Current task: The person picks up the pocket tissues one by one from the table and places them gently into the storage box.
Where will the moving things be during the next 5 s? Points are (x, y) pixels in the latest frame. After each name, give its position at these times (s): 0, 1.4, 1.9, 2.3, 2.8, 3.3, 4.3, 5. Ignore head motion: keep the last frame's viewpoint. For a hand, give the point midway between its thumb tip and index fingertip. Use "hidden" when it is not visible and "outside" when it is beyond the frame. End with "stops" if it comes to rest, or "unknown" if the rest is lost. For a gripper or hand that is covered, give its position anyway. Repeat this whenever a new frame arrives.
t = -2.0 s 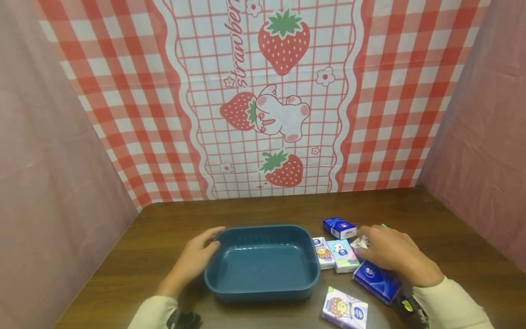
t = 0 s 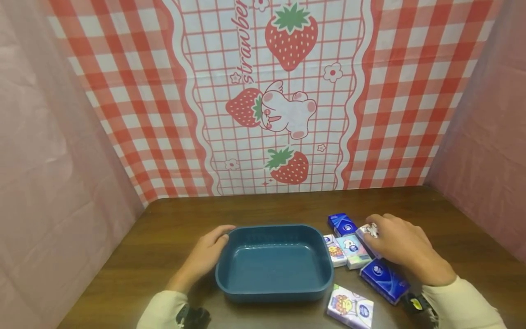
lavender tissue pack with white cartoon animal: (369, 238) (366, 234) (363, 234) (362, 234) (358, 232) (355, 231) (352, 231) (348, 231)
right hand: (367, 230) (364, 226) (362, 225) (357, 222) (354, 222) (353, 220) stops

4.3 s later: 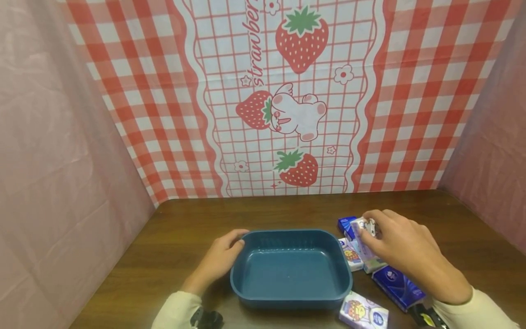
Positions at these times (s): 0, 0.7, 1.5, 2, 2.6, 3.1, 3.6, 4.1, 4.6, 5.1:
lavender tissue pack with white cartoon animal: (363, 235) (359, 235) (355, 235) (351, 236) (347, 236) (342, 239) (335, 241) (326, 247) (311, 258) (303, 266)
right hand: (363, 223) (360, 224) (356, 225) (352, 225) (349, 225) (344, 226) (338, 229) (330, 238) (316, 252) (307, 263)

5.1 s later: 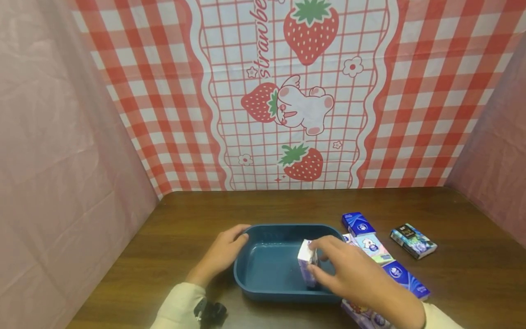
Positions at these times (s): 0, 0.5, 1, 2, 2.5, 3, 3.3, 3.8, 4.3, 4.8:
lavender tissue pack with white cartoon animal: (307, 262) (301, 267) (290, 271) (281, 271) stops
right hand: (311, 259) (305, 268) (304, 269) (306, 271) (316, 262) (328, 249) (339, 242) (353, 235) (360, 233) (365, 237)

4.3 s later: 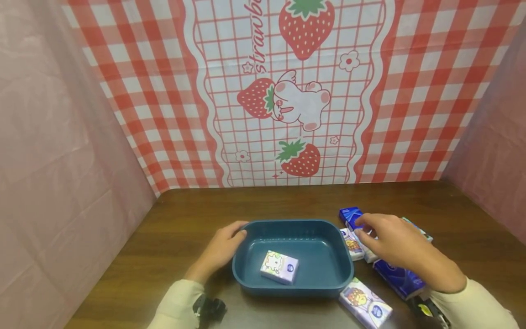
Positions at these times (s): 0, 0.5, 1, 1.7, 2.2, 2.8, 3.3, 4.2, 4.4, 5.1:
light blue cartoon tissue pack: (369, 250) (369, 250) (369, 250) (365, 240) (365, 239) (363, 238) (362, 239) (363, 238) (364, 236) (366, 233)
right hand: (357, 228) (362, 232) (362, 237) (364, 243) (361, 244) (364, 241) (368, 240) (367, 237) (368, 235) (367, 231)

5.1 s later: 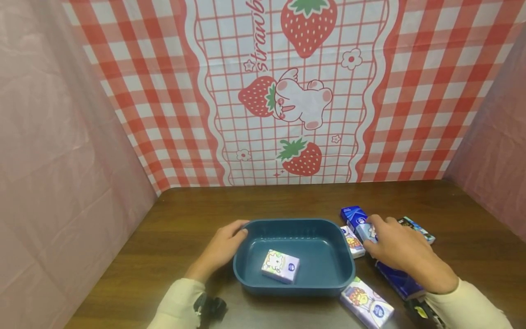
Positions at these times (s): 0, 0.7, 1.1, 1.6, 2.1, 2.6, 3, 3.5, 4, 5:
light blue cartoon tissue pack: (368, 233) (367, 232) (368, 232) (370, 232) (369, 231) (367, 230) (365, 228) (361, 226) (356, 225) (345, 225)
right hand: (369, 230) (369, 228) (369, 229) (369, 228) (367, 225) (366, 223) (365, 221) (363, 218) (358, 216) (349, 219)

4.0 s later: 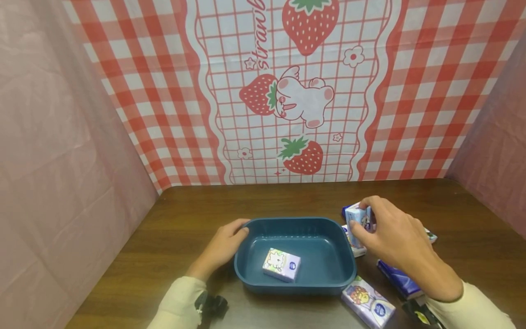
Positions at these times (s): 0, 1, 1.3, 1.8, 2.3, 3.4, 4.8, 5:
light blue cartoon tissue pack: (358, 224) (346, 224) (344, 225) (340, 229) (336, 233) (329, 243) (319, 264) (320, 265)
right hand: (359, 215) (350, 219) (348, 219) (343, 223) (339, 228) (330, 240) (328, 254) (330, 254)

